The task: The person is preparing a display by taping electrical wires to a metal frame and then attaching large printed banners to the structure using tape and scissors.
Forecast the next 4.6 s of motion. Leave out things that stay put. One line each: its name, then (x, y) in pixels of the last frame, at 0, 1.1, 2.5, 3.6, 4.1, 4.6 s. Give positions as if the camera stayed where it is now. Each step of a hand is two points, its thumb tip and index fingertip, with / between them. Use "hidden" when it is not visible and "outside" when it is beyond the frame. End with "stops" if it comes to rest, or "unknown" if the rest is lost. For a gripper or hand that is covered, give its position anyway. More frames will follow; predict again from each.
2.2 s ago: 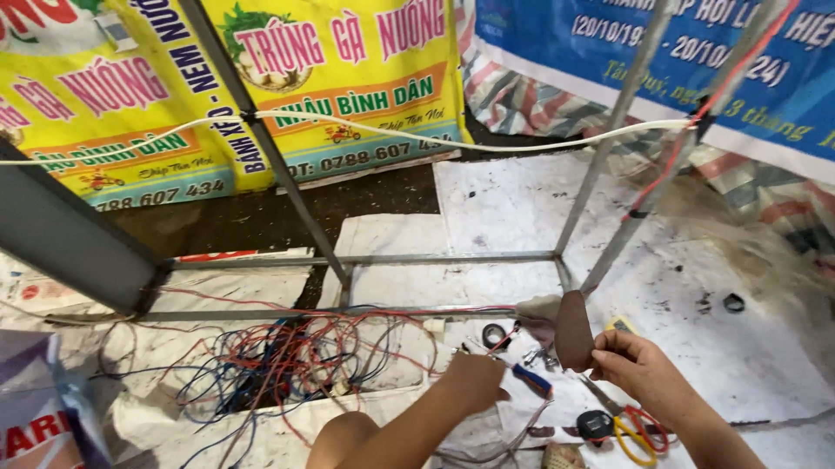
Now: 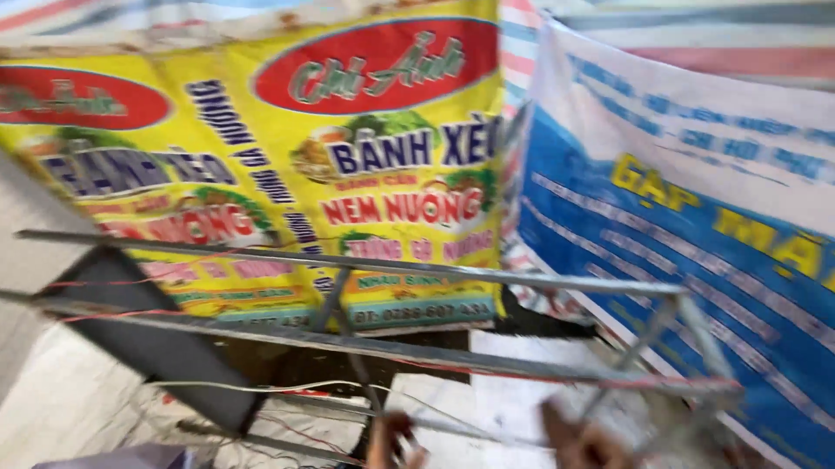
brown sandpaper piece: (553, 419) (495, 346) (478, 353) hidden (359, 341) (376, 348)
left hand: (416, 434)/(399, 400) (404, 312)/(386, 325) (407, 317)/(391, 330) (326, 293)/(328, 294) (251, 298)/(237, 291) (256, 302)/(239, 297)
right hand: (599, 438)/(612, 449) (492, 371)/(498, 351) (475, 381)/(487, 345) unknown

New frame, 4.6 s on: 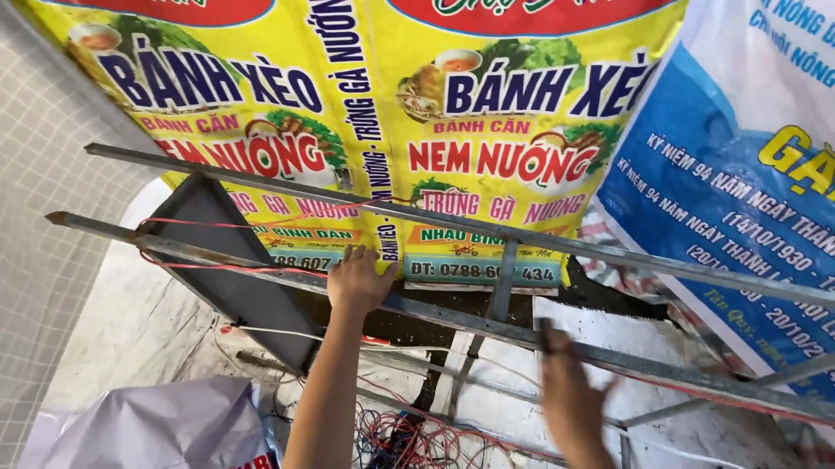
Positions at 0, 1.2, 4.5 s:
brown sandpaper piece: (545, 334) (494, 241) outside
left hand: (396, 264)/(370, 255) (388, 265)/(371, 272) unknown
right hand: (541, 367)/(549, 335) (488, 258)/(499, 236) outside

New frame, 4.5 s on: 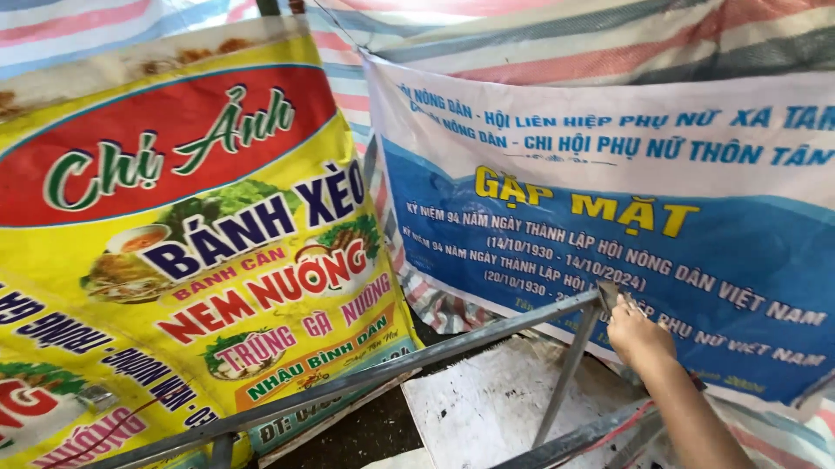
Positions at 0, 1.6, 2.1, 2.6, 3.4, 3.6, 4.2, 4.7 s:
brown sandpaper piece: (608, 293) (635, 324) (599, 296) (488, 336) (344, 384) (300, 408) (171, 445) (219, 423)
right hand: (612, 316)/(618, 300) (639, 356)/(630, 348) (609, 329)/(598, 317) (503, 359)/(491, 337) (373, 411)/(355, 396) (334, 436)/(315, 416) (209, 464)/(186, 455) (236, 451)/(224, 425)

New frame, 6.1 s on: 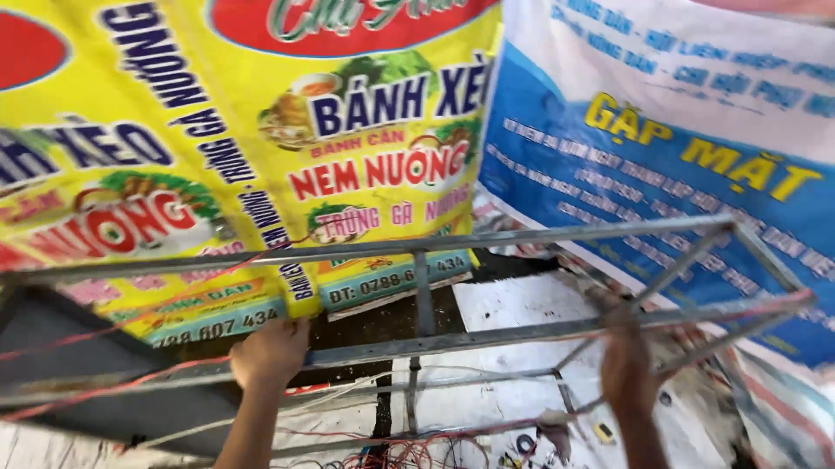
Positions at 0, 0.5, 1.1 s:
brown sandpaper piece: (608, 306) (519, 309) (545, 301)
right hand: (613, 334)/(614, 303) (523, 347)/(522, 324) (554, 329)/(548, 318)

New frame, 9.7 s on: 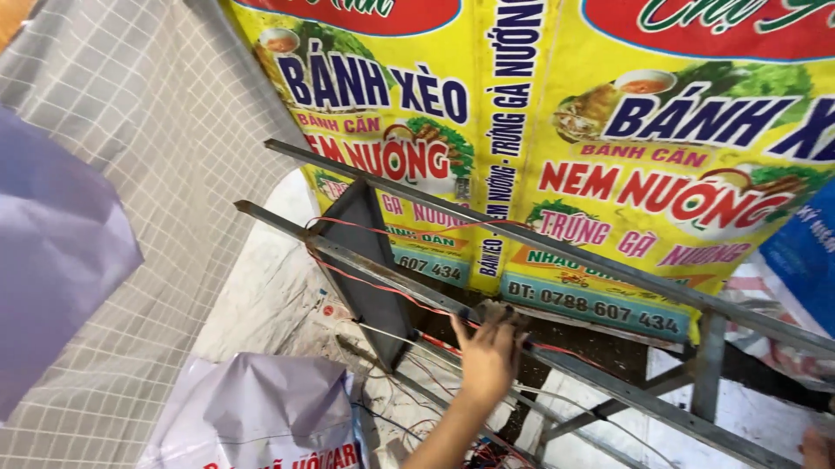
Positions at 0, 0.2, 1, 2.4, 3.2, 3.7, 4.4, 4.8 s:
crumpled beige rag: (498, 317) (412, 296) (417, 294) (490, 328) (585, 353) (685, 406) (671, 392) (681, 331)
left hand: (516, 337)/(510, 323) (425, 310)/(428, 298) (426, 309)/(426, 285) (502, 356)/(506, 341) (599, 375)/(599, 357) (700, 452)/(699, 432) (707, 439)/(698, 407) (710, 366)/(693, 343)
right hand: (807, 421)/(812, 431) (788, 436)/(791, 451) (790, 434)/(804, 458) (790, 427)/(795, 455) (783, 420)/(784, 453) (778, 420)/(782, 451) stops

